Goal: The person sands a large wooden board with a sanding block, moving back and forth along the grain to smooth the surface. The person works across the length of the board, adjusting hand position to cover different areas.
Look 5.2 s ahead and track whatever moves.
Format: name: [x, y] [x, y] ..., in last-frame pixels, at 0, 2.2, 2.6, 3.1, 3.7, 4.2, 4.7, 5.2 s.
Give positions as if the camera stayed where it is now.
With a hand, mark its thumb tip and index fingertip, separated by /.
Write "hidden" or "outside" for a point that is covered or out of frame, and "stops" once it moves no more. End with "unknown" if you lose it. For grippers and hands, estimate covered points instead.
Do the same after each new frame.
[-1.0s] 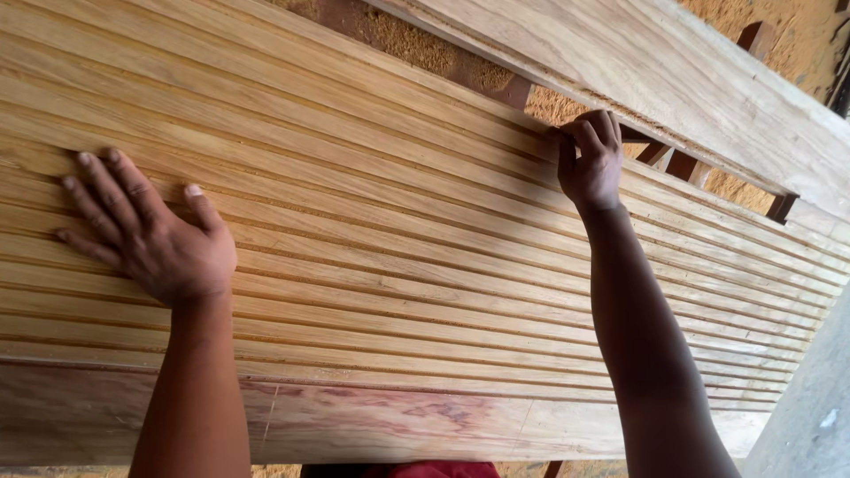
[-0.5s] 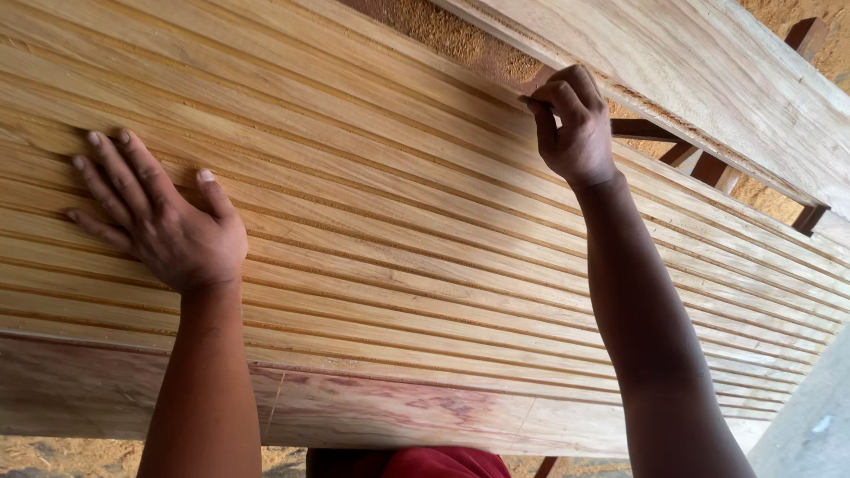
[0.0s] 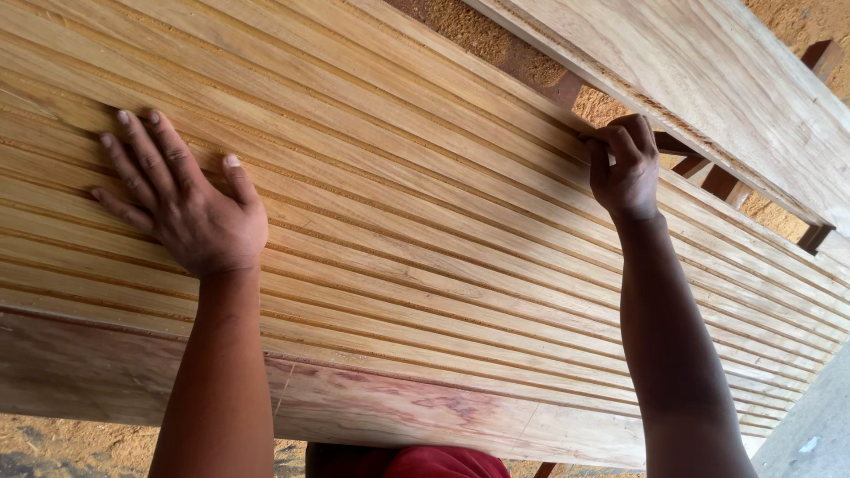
small folded brown sandpaper strip: [587, 138] [420, 252] [462, 265] [449, 265] [500, 283] [495, 276] [486, 282] [496, 278]
left hand: [226, 146]/[153, 107] [228, 152]/[164, 128] [222, 148]/[148, 112] [220, 147]/[148, 112] [229, 145]/[156, 111] [272, 160]/[202, 117] [532, 307]/[533, 297] [542, 291]/[533, 295]
right hand: [598, 141]/[599, 140] [408, 265]/[406, 265] [440, 274]/[440, 274] [420, 267]/[421, 264] [498, 289]/[499, 288] [623, 330]/[659, 341] [620, 334]/[648, 349] [620, 333]/[646, 349]

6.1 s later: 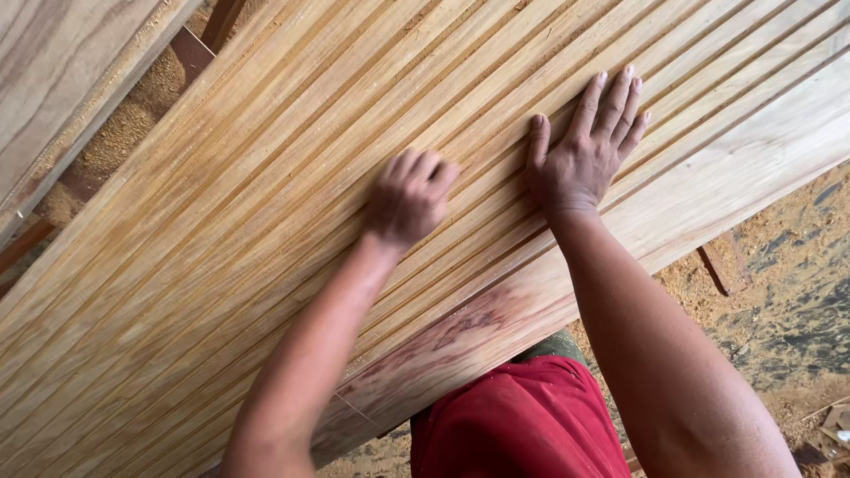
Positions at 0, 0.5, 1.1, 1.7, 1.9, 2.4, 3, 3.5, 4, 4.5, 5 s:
small folded brown sandpaper strip: hidden hidden hidden hidden hidden hidden [356, 245] [333, 248] [307, 263] [283, 277] [260, 292]
left hand: [439, 168]/[441, 174] [460, 162]/[455, 165] [453, 171]/[456, 168] [431, 192]/[435, 189] [523, 135]/[525, 123] [400, 213]/[399, 210] [309, 293]/[278, 283] [172, 412]/[153, 438] [163, 417]/[147, 440] [169, 413]/[154, 433] [173, 413]/[152, 434]
right hand: [538, 116]/[605, 81] [539, 120]/[604, 83] [538, 119]/[602, 81] [540, 119]/[600, 80] [541, 118]/[606, 78] [537, 110]/[603, 69] [533, 120]/[598, 75] [299, 297]/[282, 298] [207, 357]/[205, 360] [220, 348]/[216, 351] [211, 353]/[208, 356]

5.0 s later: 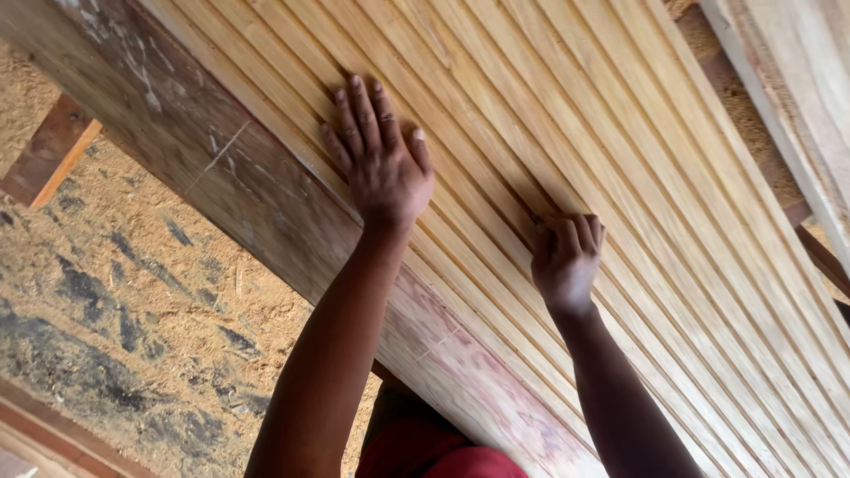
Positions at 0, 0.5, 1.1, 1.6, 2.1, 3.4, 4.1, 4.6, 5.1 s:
small folded brown sandpaper strip: [542, 223] hidden hidden [603, 230] [529, 128] [643, 233] [691, 303] [575, 407] hidden
left hand: [415, 129]/[371, 86] [416, 132]/[372, 84] [419, 128]/[378, 84] [420, 128]/[375, 83] [422, 129]/[379, 82] [424, 127]/[379, 81] [420, 127]/[373, 83] [415, 136]/[374, 89] [405, 306]/[374, 264]
right hand: [536, 214]/[536, 213] [461, 137]/[459, 124] [529, 208]/[531, 206] [605, 228]/[608, 231] [536, 140]/[542, 139] [641, 233]/[645, 231] [688, 302]/[693, 307] [576, 407]/[581, 407] [491, 333]/[502, 328]

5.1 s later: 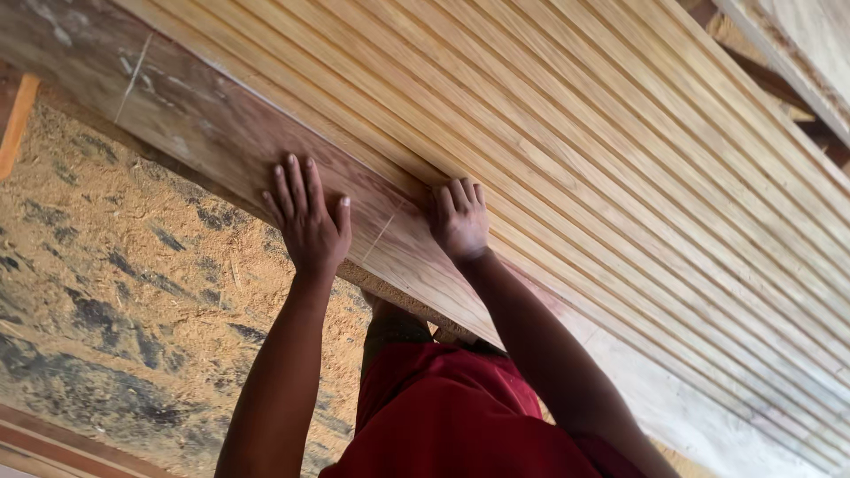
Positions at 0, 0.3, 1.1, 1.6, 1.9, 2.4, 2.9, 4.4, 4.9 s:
small folded brown sandpaper strip: hidden hidden hidden hidden hidden [643, 82] [688, 11] outside outside
left hand: [347, 186]/[306, 150] [342, 194]/[305, 160] [251, 92]/[201, 48] [239, 92]/[209, 54] [256, 89]/[218, 45] [554, 51]/outside [614, 39]/[616, 9] [601, 5]/outside [603, 2]/outside
right hand: [443, 206]/[450, 194] [522, 257]/[525, 253] [422, 182]/[425, 180] [419, 183]/[422, 176] [442, 204]/[444, 201] [640, 82]/[640, 85] [683, 13]/[687, 9] outside outside

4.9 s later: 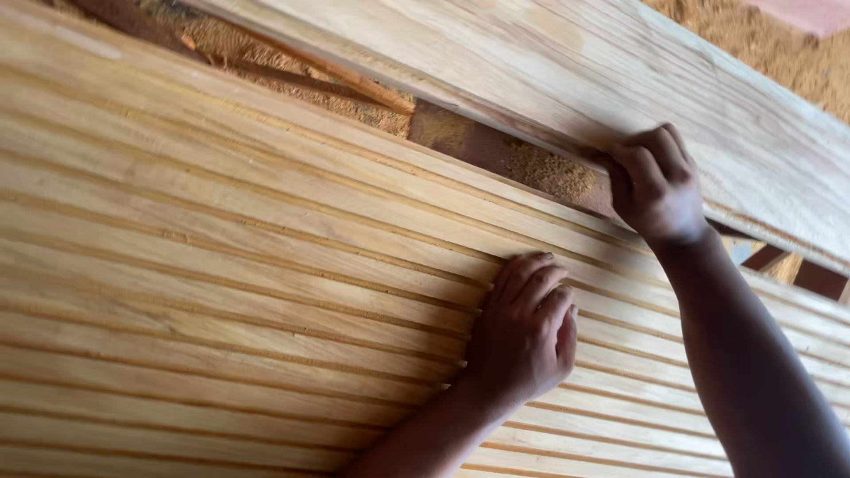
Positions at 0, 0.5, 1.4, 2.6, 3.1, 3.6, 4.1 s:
small folded brown sandpaper strip: [600, 161] [577, 139] [521, 124] [599, 143] [671, 372] [712, 211] [732, 201]
left hand: [569, 304]/[566, 289] [569, 305]/[566, 293] [567, 311]/[565, 302] [577, 300]/[577, 284] [657, 347]/[668, 345] [707, 193]/[712, 191] [720, 192]/[715, 179]
right hand: [585, 136]/[597, 140] [572, 131]/[575, 140] [499, 105]/[513, 115] [599, 157]/[619, 163] [684, 360]/[703, 352] [815, 348]/[836, 359] [824, 347]/[844, 360]

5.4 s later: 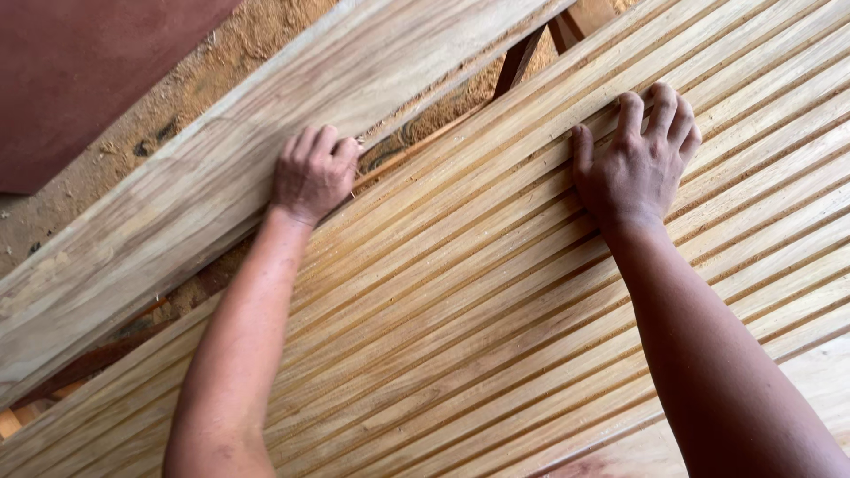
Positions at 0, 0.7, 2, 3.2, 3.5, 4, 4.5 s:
small folded brown sandpaper strip: [359, 143] hidden hidden hidden hidden hidden [578, 213]
left hand: [354, 145]/[336, 158] [372, 117]/[371, 130] [367, 133]/[374, 137] [388, 109]/[394, 115] [373, 136]/[371, 140] [388, 111]/[391, 117] [568, 237]/[563, 228]

